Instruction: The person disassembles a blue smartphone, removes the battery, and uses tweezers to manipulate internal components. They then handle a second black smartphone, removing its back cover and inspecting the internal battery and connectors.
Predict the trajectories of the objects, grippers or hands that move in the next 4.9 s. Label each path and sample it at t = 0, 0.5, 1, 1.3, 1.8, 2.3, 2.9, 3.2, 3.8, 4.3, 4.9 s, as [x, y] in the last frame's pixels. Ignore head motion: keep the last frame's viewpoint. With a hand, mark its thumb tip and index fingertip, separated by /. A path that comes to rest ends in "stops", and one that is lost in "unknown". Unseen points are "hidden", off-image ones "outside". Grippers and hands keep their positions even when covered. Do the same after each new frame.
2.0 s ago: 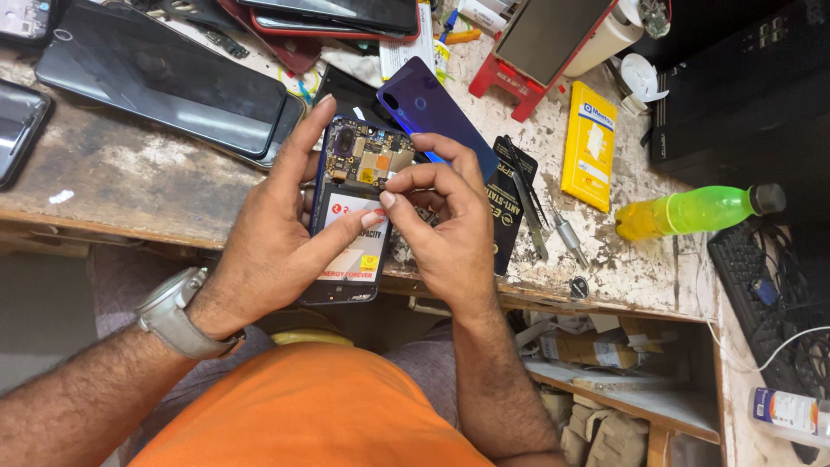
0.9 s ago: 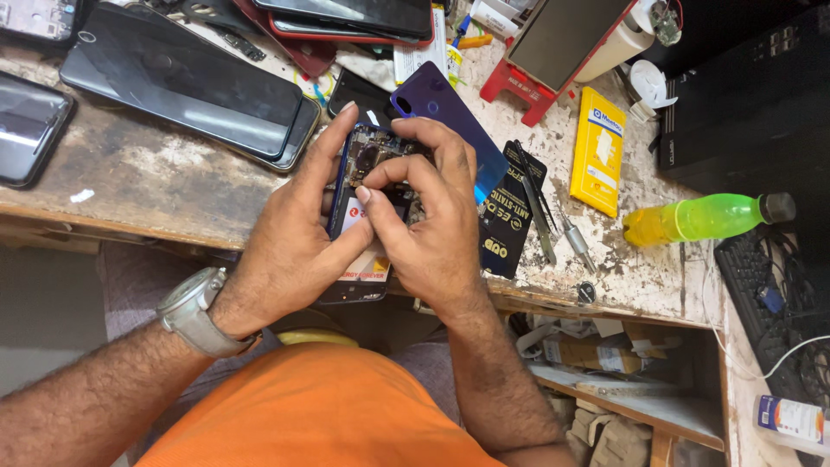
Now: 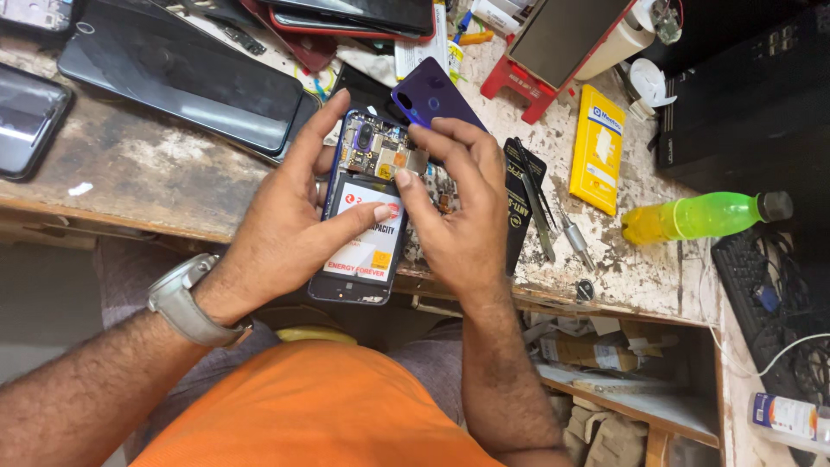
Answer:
blue smartphone chassis: [367, 210] [373, 224] [373, 227] [370, 220] [370, 211] [365, 205] [361, 154] [359, 145] [375, 140] [351, 202] [372, 220]
phone motherboard: [383, 149] [387, 162] [386, 164] [386, 160] [387, 154] [438, 126] [426, 263] [424, 265] [426, 266] [513, 304] [498, 307]
white-labelled phone battery: [363, 233] [371, 242] [371, 245] [369, 241] [366, 234] [362, 227] [374, 179] [371, 173] [389, 180] [504, 224] [485, 226]
left hand: [380, 211]/[342, 89] [388, 227]/[359, 107] [391, 230]/[361, 107] [393, 222]/[358, 97] [383, 213]/[355, 92] [375, 206]/[349, 91] [353, 168]/[288, 60] [356, 160]/[296, 43] [371, 161]/[343, 48] [365, 189]/[350, 91] [380, 198]/[343, 119]
right hand: [405, 176]/[415, 133] [385, 189]/[376, 169] [387, 191]/[381, 176] [418, 173]/[424, 140] [418, 184]/[428, 144] [464, 148]/[480, 122] [408, 230]/[421, 195] [407, 233]/[420, 189] [419, 218]/[425, 206] [516, 253]/[523, 247] [502, 254]/[508, 248]

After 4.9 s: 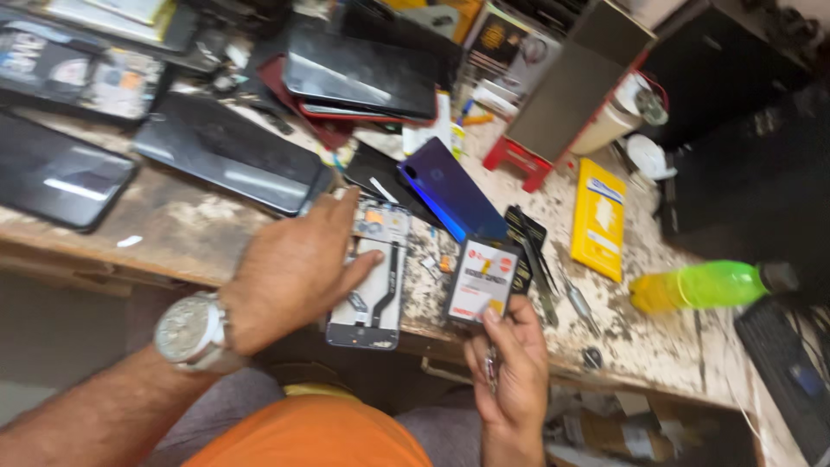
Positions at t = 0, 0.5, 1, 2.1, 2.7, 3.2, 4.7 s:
phone motherboard: [492, 367] [488, 343] [467, 333] [440, 335] [438, 333] [456, 333] [421, 358]
white-labelled phone battery: [481, 284] [467, 264] [433, 256] [402, 271] [391, 267] [384, 262] [384, 262]
black smartphone with POWER battery: [67, 71] [67, 71] [67, 71] [98, 72] [69, 74] outside [304, 283]
left hand: [376, 256]/[346, 185] [340, 269]/[324, 215] [19, 106]/outside [53, 101]/[86, 28] outside/[26, 14] outside [296, 257]/[312, 262]
right hand: [495, 313]/[502, 307] [487, 289]/[492, 277] [461, 280]/[468, 267] [431, 284]/[449, 263] [428, 280]/[450, 266] [464, 269]/[464, 266] [379, 297]/[365, 296]

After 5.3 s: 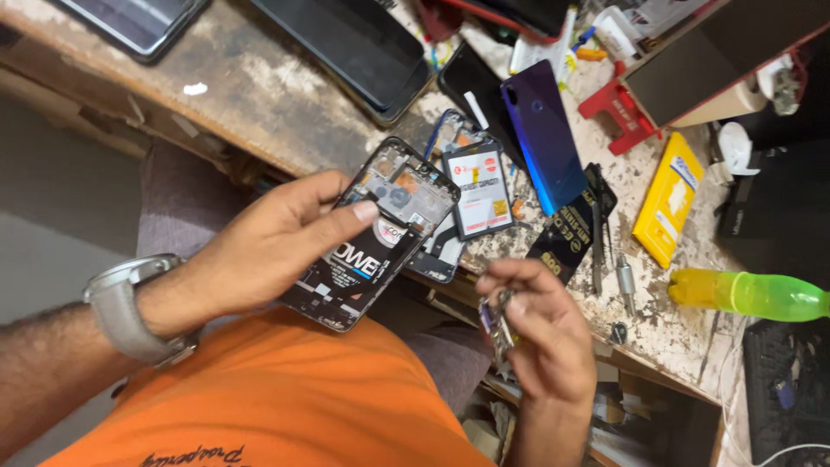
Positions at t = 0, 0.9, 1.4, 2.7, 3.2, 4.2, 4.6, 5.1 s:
phone motherboard: [499, 327] [477, 198] [474, 205] [433, 208] [428, 203] [413, 203] [417, 205] [426, 206]
black smartphone with POWER battery: [370, 236] [379, 251] [388, 253] [389, 252] [383, 252] [380, 253] [381, 258] [393, 256]
left hand: [360, 214]/[378, 224] [379, 244]/[397, 233] [392, 249]/[398, 239] [393, 235]/[392, 241] [387, 217]/[380, 240] [402, 247]/[402, 214] [400, 246]/[409, 213] [396, 258]/[420, 227]
right hand: [514, 302]/[499, 267] [498, 206]/[520, 166] [496, 210]/[516, 169] [452, 220]/[456, 202] [420, 242]/[441, 198] [422, 239]/[419, 203] [424, 242]/[419, 206] [428, 241]/[425, 212]

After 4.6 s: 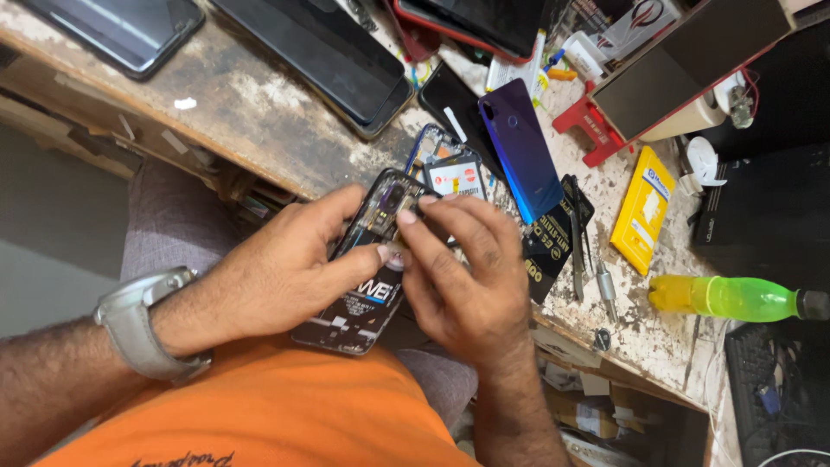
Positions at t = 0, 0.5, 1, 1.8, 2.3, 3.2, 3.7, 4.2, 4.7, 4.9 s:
phone motherboard: [402, 211] [411, 213] [407, 212] [406, 203] [412, 196] [413, 191] [407, 190] [403, 194] [413, 209] [411, 218]
black smartphone with POWER battery: [370, 263] [381, 262] [378, 264] [382, 263] [392, 251] [389, 248] [383, 250] [378, 252] [382, 260] [385, 270]
left hand: [387, 251]/[395, 221] [384, 263]/[406, 234] [388, 265]/[410, 232] [383, 260]/[409, 218] [381, 235]/[412, 204] [382, 222]/[405, 210] [376, 221]/[404, 207] [376, 222]/[398, 208] [383, 245]/[393, 228] [388, 266]/[413, 227]
right hand: [410, 248]/[404, 212] [414, 247]/[410, 218] [419, 255]/[407, 220] [416, 236]/[435, 203] [420, 231]/[478, 200] [458, 232]/[480, 193] [446, 218]/[467, 176] [438, 216]/[455, 187] [429, 220]/[449, 187] [422, 227]/[447, 191]

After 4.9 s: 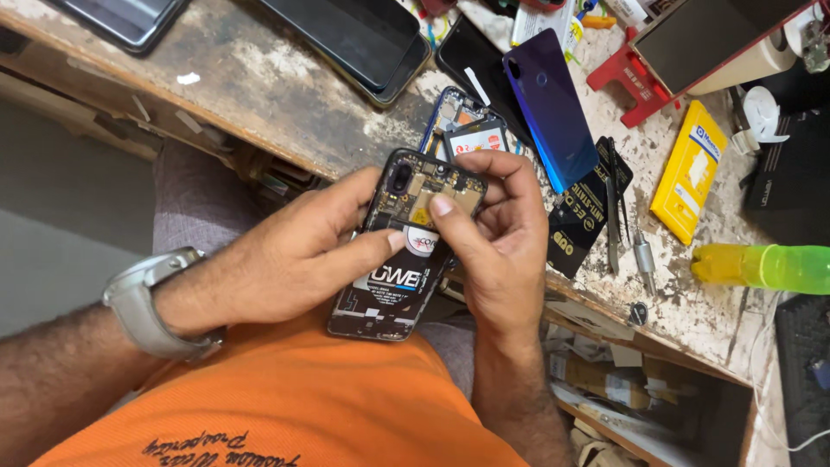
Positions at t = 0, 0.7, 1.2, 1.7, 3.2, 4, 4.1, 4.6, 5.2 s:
phone motherboard: [428, 192] [432, 196] [417, 200] [416, 212] [429, 188] [426, 176] [426, 176] [429, 160] [453, 154]
black smartphone with POWER battery: [401, 248] [397, 250] [385, 247] [379, 258] [397, 243] [394, 234] [394, 235] [395, 231] [406, 228]
left hand: [403, 244]/[430, 201] [395, 245]/[430, 210] [398, 257]/[415, 214] [402, 263]/[413, 217] [406, 249]/[425, 194] [413, 253]/[413, 168] [408, 252]/[411, 165] [416, 244]/[425, 138] [425, 240]/[434, 138]
right hand: [440, 201]/[467, 162] [422, 202]/[453, 166] [436, 222]/[449, 195] [424, 238]/[441, 204] [473, 237]/[485, 206] [453, 222]/[478, 192] [448, 225]/[470, 186] [464, 214]/[455, 169] [506, 198]/[509, 177]

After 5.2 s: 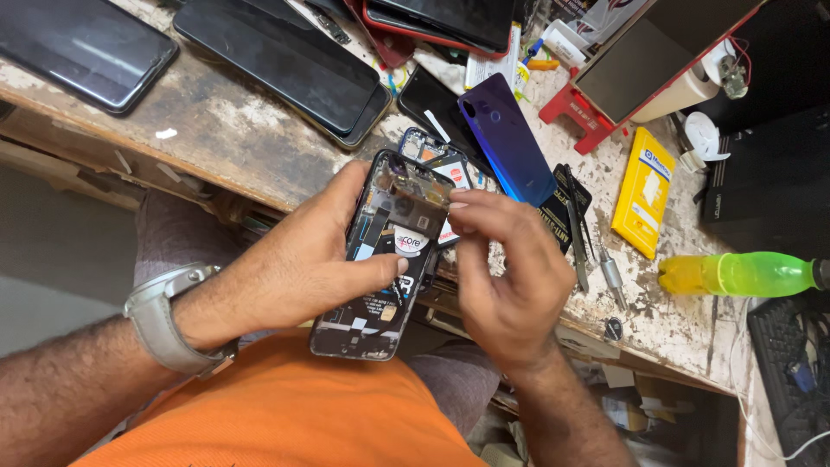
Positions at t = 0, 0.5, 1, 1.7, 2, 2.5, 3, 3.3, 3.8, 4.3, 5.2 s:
phone motherboard: [415, 188] [417, 212] [422, 215] [418, 219] [411, 217] [411, 216] [415, 218] [410, 216] stops
black smartphone with POWER battery: [380, 257] [386, 266] [387, 273] [386, 275] [383, 273] [383, 273] [385, 273] [383, 269] [383, 274] stops
left hand: [398, 266]/[399, 175] [398, 285]/[405, 189] [393, 291]/[413, 194] [390, 292]/[409, 209] [390, 289]/[409, 201] [390, 288]/[404, 212] [393, 288]/[404, 201] [391, 287]/[406, 198] [390, 289]/[404, 204] stops
right hand: [467, 222]/[465, 203] [448, 250]/[462, 198] [442, 255]/[460, 221] [430, 264]/[448, 230] [421, 259]/[431, 228] [420, 258]/[425, 229] [424, 259]/[434, 232] [422, 258]/[426, 231] [420, 261]/[426, 237] [417, 262]/[425, 243] [421, 257]/[414, 242]

